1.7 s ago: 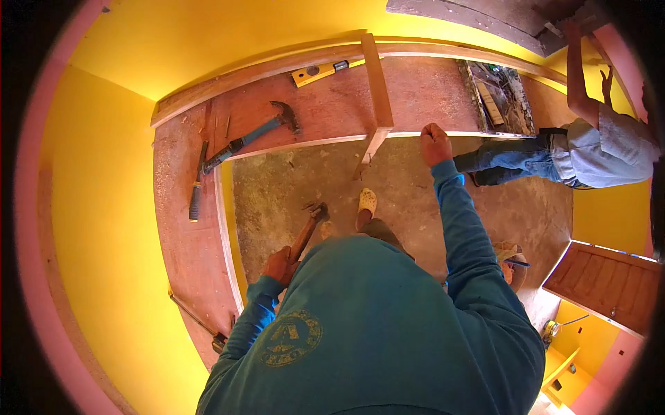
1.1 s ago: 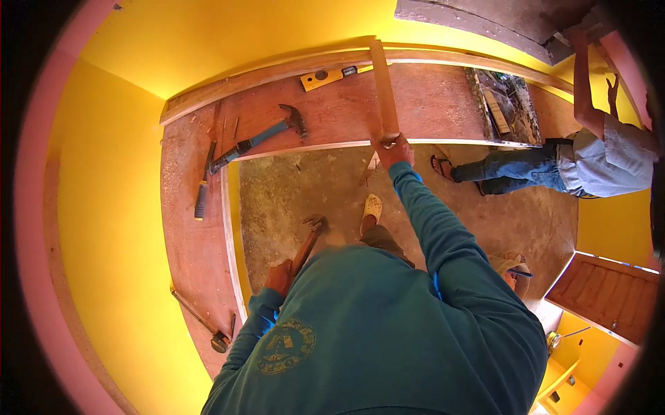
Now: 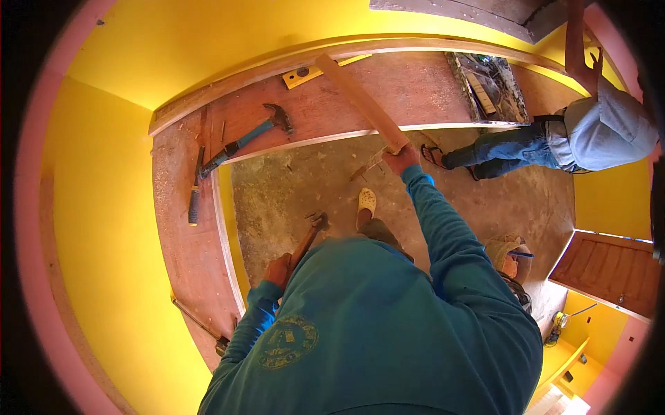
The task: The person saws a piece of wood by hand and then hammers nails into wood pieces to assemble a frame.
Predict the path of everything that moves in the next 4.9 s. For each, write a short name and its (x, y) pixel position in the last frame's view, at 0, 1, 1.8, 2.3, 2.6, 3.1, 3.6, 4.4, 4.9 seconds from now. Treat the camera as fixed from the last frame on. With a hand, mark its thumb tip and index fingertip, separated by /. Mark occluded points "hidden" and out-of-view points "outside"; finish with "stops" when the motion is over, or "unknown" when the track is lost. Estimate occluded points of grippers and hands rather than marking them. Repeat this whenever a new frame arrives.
claw hammer with wooden handle: (306, 243) (299, 247) (299, 228) (298, 240) (300, 235) (305, 167) (306, 143) (305, 148) (298, 219)
short wooden batten: (363, 101) (333, 163) (336, 139) (335, 127) (356, 120) (384, 118) (402, 111) (387, 100) (345, 117)
long wooden batten with protruding nail: (371, 164) (363, 169) (367, 168) (366, 166) (372, 168) (381, 169) (382, 169) (371, 187) (364, 170)
left hand: (297, 261)/(291, 261) (295, 268)/(285, 267) (299, 256)/(286, 253) (296, 262)/(285, 260) (298, 257)/(286, 255) (317, 173)/(308, 175) (307, 157)/(296, 138) (302, 180)/(288, 164) (306, 249)/(298, 240)
right hand: (383, 149)/(390, 142) (370, 143)/(372, 135) (372, 145)/(382, 145) (372, 148)/(386, 143) (384, 148)/(393, 143) (393, 167)/(401, 160) (392, 165)/(401, 163) (387, 163)/(395, 156) (367, 166)/(375, 156)

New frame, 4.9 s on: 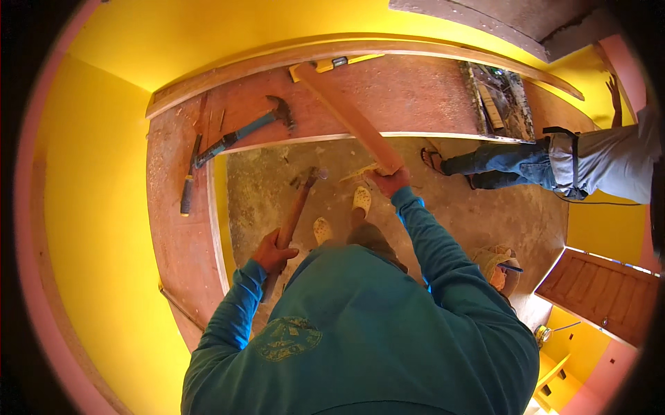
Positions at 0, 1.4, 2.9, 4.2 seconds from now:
claw hammer with wooden handle: (292, 217) (319, 203) (312, 125) (306, 126)
short wooden batten: (349, 116) (322, 119) (334, 95) (334, 95)
long wooden batten with protruding nail: (363, 171) (349, 167) (360, 172) (247, 38)
left hand: (298, 249)/(290, 239) (325, 224)/(325, 212) (291, 146)/(293, 129) (178, 82)/(164, 65)
right hand: (367, 168)/(375, 158) (351, 161)/(358, 148) (361, 174)/(367, 168) (387, 92)/(388, 83)

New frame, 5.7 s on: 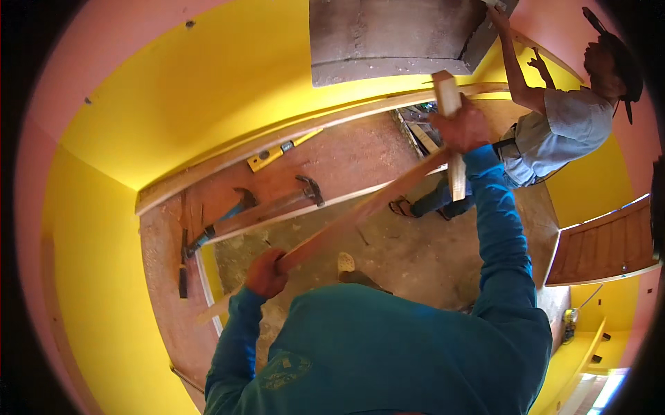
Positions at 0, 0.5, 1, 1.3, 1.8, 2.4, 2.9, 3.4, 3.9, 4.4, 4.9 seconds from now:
claw hammer with wooden handle: (272, 209) (272, 209) (272, 209) (272, 209) (272, 209) (272, 209) (290, 207) (276, 189) (305, 227) (307, 108) (324, 75)
short wooden batten: (452, 135) (524, 198) (446, 212) (429, 206) (378, 221) (350, 223) (361, 225) (368, 251) (393, 231) (386, 132) (380, 118)
long wooden batten with protruding nail: (338, 227) (391, 230) (354, 251) (352, 233) (341, 229) (337, 193) (332, 199) stops
left hand: (281, 267)/(282, 255) (354, 264)/(348, 247) (351, 229)/(354, 229) (344, 223)/(345, 225) (339, 236)/(331, 232) (340, 210)/(340, 191) (297, 219)/(296, 195) (281, 216)/(282, 207) (302, 267)/(294, 261) (303, 141)/(295, 125) (322, 102)/(317, 84)
right hand: (434, 110)/(453, 104) (515, 160)/(530, 159) (443, 214)/(452, 201) (423, 224)/(441, 215) (373, 231)/(392, 220) (350, 214)/(370, 207) (375, 211)/(372, 216) (388, 238)/(372, 243) (395, 207)/(384, 216) (378, 100)/(376, 121) (371, 95)/(373, 114)

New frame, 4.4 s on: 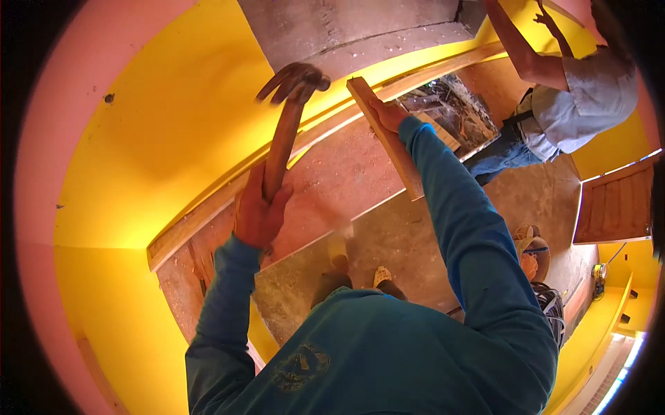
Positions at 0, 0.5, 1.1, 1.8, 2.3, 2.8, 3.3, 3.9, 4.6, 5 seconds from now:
claw hammer with wooden handle: (281, 150) (293, 95) (287, 159) (348, 236) (367, 239) (371, 233) (368, 230) (359, 243) (361, 240) (370, 232)
short wooden batten: (388, 137) (382, 126) (418, 194) (420, 223) (439, 197) (436, 202) (431, 204) stops
left hand: (289, 186)/(275, 167) (302, 124)/(290, 101) (292, 191)/(282, 187) (351, 259)/(340, 247) (372, 252)/(362, 241) (377, 252)/(364, 237) (374, 252)/(363, 240) (373, 252)/(363, 241) (367, 259)/(355, 249) (363, 252)/(356, 235)
right hand: (370, 95)/(373, 118) (361, 89)/(368, 109) (412, 161)/(409, 175) (411, 207)/(417, 218) (415, 192)/(425, 191) (412, 195)/(422, 193) (408, 196)/(423, 201) (411, 192)/(415, 190) (405, 192)/(412, 186) (402, 193)/(407, 179)

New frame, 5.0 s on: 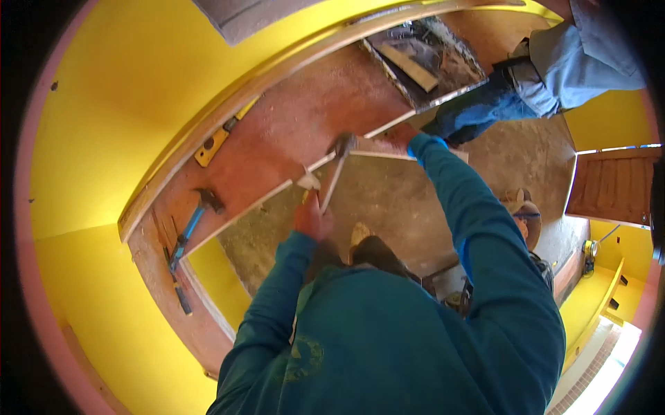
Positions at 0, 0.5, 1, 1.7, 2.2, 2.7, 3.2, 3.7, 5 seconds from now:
claw hammer with wooden handle: (330, 185) (331, 187) (295, 223) (316, 192) (327, 185) (299, 180) (251, 165) (241, 173) (241, 173)
short wooden batten: (407, 149) (407, 151) (409, 181) (399, 143) (404, 142) (397, 156) (391, 211) (366, 210) (346, 229)
long wooden batten with protruding nail: (308, 183) (308, 183) (308, 183) (308, 183) (308, 183) (308, 183) (308, 183) (315, 167) (321, 172)
left hand: (326, 207)/(318, 188) (332, 208)/(320, 186) (306, 244)/(292, 238) (319, 208)/(309, 195) (324, 200)/(316, 183) (309, 191)/(295, 181) (265, 166)/(244, 149) (324, 169)/(324, 140) (332, 174)/(336, 157)
right hand: (374, 141)/(381, 127) (378, 139)/(383, 131) (395, 155)/(399, 165) (369, 134)/(375, 130) (371, 128)/(382, 128) (390, 144)/(390, 137) (387, 173)/(376, 177) (372, 185)/(376, 185) (330, 173)/(341, 164)

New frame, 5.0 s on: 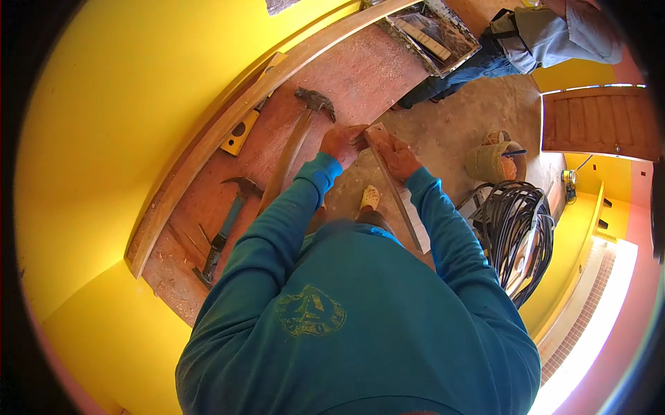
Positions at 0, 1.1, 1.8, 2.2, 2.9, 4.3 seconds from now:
claw hammer with wooden handle: (288, 154) (288, 154) (288, 154) (288, 154) (297, 147) (327, 173)
short wooden batten: (398, 187) (403, 185) (413, 205) (412, 204) (415, 197) (410, 196)
long wooden batten with protruding nail: (361, 140) (370, 139) (357, 158) (358, 159) (364, 154) hidden
left hand: (369, 141)/(370, 124) (367, 144)/(370, 130) (374, 177)/(374, 159) (374, 177)/(375, 160) (307, 164)/(293, 139) (323, 198)/(317, 172)
right hand: (378, 138)/(376, 130) (384, 144)/(380, 136) (391, 182)/(387, 167) (392, 183)/(389, 166) (392, 167)/(388, 154) (385, 159)/(379, 150)

